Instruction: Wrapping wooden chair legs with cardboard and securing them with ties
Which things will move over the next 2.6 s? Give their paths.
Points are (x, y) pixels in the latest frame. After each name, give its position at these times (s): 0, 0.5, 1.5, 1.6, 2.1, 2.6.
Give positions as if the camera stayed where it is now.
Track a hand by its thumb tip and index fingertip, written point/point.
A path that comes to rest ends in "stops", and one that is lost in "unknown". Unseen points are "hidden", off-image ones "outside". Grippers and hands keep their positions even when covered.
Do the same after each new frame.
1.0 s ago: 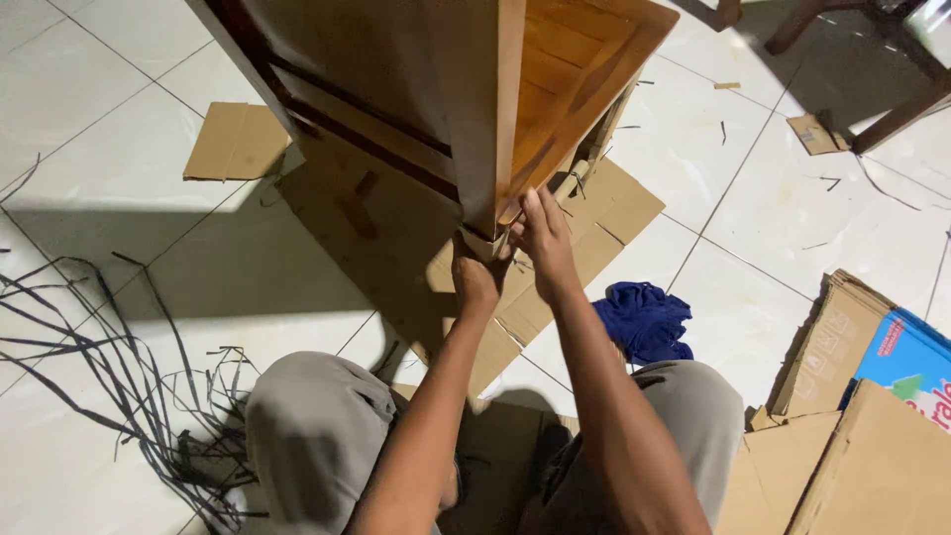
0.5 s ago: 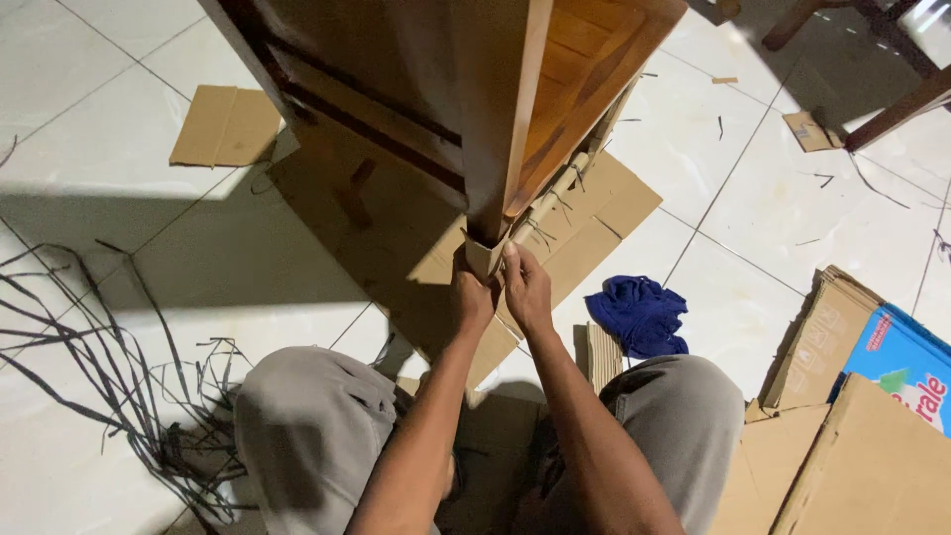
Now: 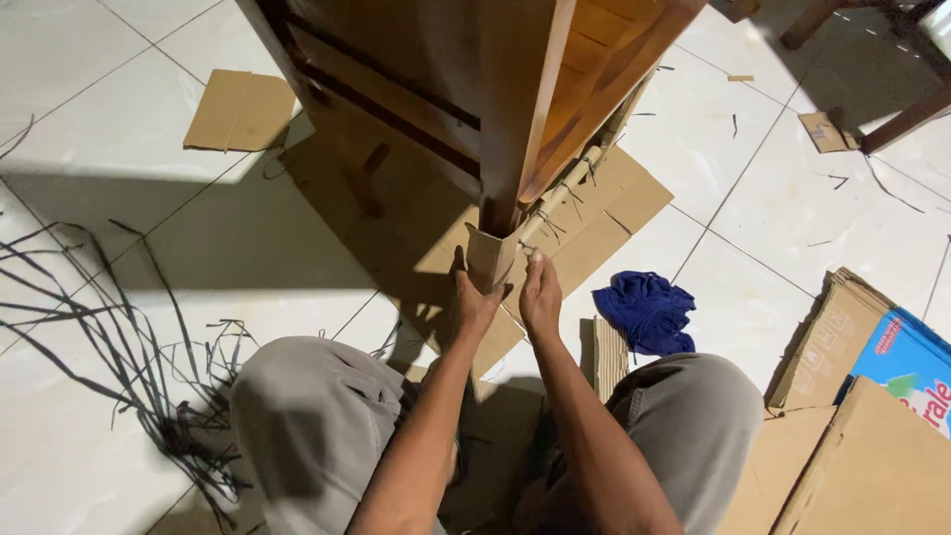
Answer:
folded cardboard sleeve: (489, 260) (496, 251) (520, 279) stops
black tie strip: hidden hidden (398, 366) (393, 370) (397, 377) (399, 345)
left hand: (512, 282)/(464, 252) (505, 287)/(462, 256) (405, 391)/(397, 383) (392, 400)/(387, 390) (380, 400)/(371, 401) (376, 333)/(373, 329)
right hand: (536, 253)/(529, 252) (530, 276)/(530, 272) (443, 388)/(447, 380) (440, 393)/(441, 385) (450, 403)/(441, 390) (429, 340)/(424, 341)

